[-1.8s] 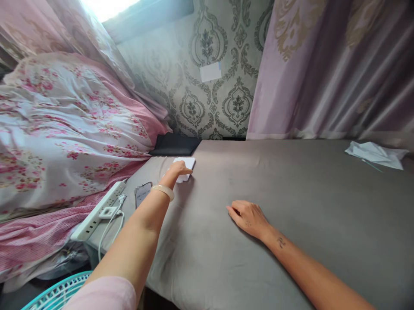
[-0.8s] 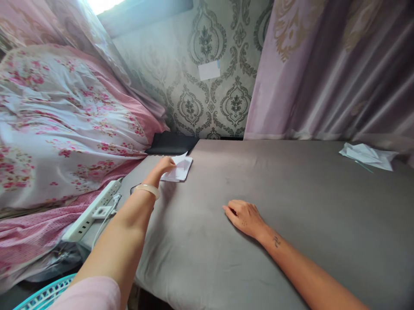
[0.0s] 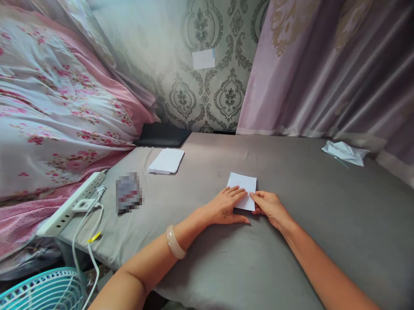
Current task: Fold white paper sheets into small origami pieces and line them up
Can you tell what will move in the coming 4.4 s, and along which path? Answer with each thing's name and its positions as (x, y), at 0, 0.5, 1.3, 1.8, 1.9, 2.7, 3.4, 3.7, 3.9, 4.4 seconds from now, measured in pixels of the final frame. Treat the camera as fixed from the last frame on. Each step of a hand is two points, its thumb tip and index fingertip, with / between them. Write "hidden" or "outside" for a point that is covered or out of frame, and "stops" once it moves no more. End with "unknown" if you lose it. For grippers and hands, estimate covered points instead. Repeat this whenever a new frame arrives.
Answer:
left hand: (250, 224)/(249, 193) (233, 206)/(245, 201) (225, 203)/(236, 199) (233, 202)/(229, 209) (233, 200)/(228, 207) (232, 196)/(226, 203) (232, 195)/(226, 203) (232, 196)/(227, 198) (232, 198)/(235, 200) (229, 216)/(237, 206)
right hand: (247, 193)/(249, 198) (259, 197)/(256, 191) (261, 212)/(242, 199) (253, 204)/(251, 213) (252, 201)/(251, 211) (253, 198)/(259, 208) (253, 197)/(255, 205) (254, 198)/(257, 202) (255, 202)/(247, 202) (237, 217)/(237, 201)

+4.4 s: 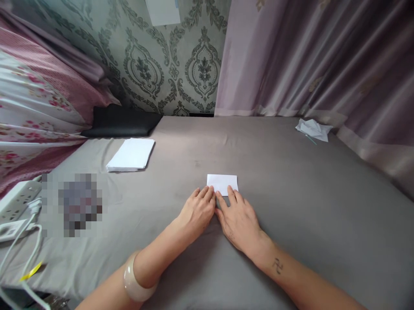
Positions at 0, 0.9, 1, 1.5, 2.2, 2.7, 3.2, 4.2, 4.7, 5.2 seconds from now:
left hand: (210, 208)/(217, 196) (214, 193)/(214, 192) (213, 192)/(213, 192) (211, 190)/(218, 188) (211, 194)/(219, 189) (212, 197)/(215, 199) (211, 188)/(210, 194) (210, 186)/(207, 195) (212, 186)/(207, 195) (213, 190)/(214, 193)
right hand: (218, 209)/(218, 191) (240, 195)/(231, 186) (238, 192)/(231, 189) (229, 195)/(224, 194) (235, 197)/(222, 186) (230, 199)/(222, 197) (228, 186)/(230, 193) (227, 185)/(231, 193) (227, 185)/(230, 191) (227, 192)/(218, 191)

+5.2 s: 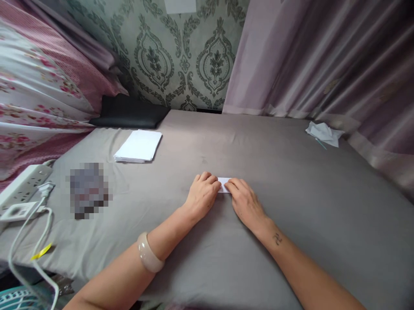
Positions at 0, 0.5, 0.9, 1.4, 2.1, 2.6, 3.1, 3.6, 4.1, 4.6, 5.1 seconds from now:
white paper sheet: (224, 184) (225, 184) (226, 184) (226, 177) (219, 176) stops
left hand: (219, 187)/(219, 190) (211, 199)/(217, 191) (216, 192)/(216, 192) (218, 185)/(220, 186) (206, 189)/(213, 180) (215, 184)/(216, 187) (215, 182)/(213, 184) (215, 181)/(213, 185) (213, 181)/(213, 182) (213, 181)/(212, 182) (203, 175)/(206, 172)
right hand: (233, 190)/(224, 189) (214, 208)/(220, 189) (230, 196)/(235, 196) (236, 187)/(233, 174) (233, 189)/(224, 185) (230, 184)/(225, 183) (230, 178)/(230, 183) (228, 178)/(229, 181) (228, 180)/(233, 180) (223, 188)/(216, 181) (215, 193)/(217, 179)

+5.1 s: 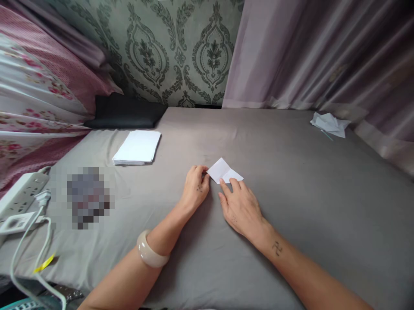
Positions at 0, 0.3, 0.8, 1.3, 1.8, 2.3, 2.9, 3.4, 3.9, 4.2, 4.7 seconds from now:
white paper sheet: (224, 172) (224, 172) (224, 175) (227, 181) (228, 180) (228, 180) (227, 180) (226, 179) (225, 180) stops
left hand: (207, 175)/(209, 172) (205, 176)/(215, 166) (210, 183)/(214, 185) (227, 196)/(229, 195) (225, 188)/(224, 192) (225, 186)/(223, 189) (224, 186)/(217, 188) (222, 184)/(217, 188) (233, 201)/(225, 189) (223, 208)/(213, 188) (220, 185)/(214, 180)
right hand: (221, 194)/(222, 179) (218, 196)/(215, 181) (226, 191)/(225, 180) (242, 196)/(230, 195) (247, 198)/(231, 199) (249, 199)/(233, 200) (248, 199)/(229, 198) (243, 198)/(231, 202) (241, 197)/(231, 199) (241, 197)/(231, 199) (236, 186)/(228, 182)

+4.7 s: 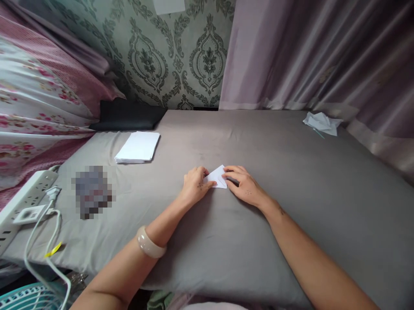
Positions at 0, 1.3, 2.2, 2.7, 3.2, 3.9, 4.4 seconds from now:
left hand: (214, 181)/(209, 176) (217, 178)/(214, 171) (217, 178)/(215, 172) (217, 178)/(216, 169) (217, 176)/(216, 175) (214, 176)/(214, 179) (213, 190)/(211, 189)
right hand: (229, 181)/(221, 178) (228, 177)/(225, 168) (223, 177)/(220, 169) (223, 177)/(221, 168) (224, 176)/(223, 174) (227, 178)/(221, 179) (234, 181)/(228, 183)

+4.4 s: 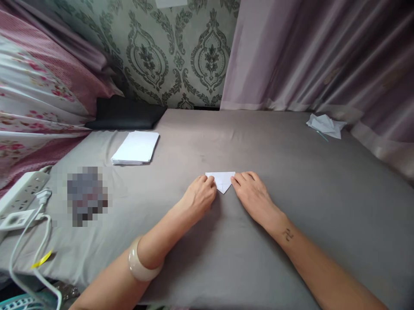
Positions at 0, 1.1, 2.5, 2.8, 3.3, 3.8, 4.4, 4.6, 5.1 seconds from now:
left hand: (215, 194)/(212, 193) (214, 178)/(209, 180) (218, 177)/(220, 177) (220, 182)/(216, 186) (216, 182)/(215, 184) (213, 181)/(211, 184) (212, 179)/(208, 183) stops
right hand: (237, 185)/(230, 186) (223, 179)/(227, 181) (233, 177)/(228, 180) (232, 180)/(230, 185) (233, 183)/(232, 186) (235, 182)/(234, 186) (235, 179)/(239, 188) stops

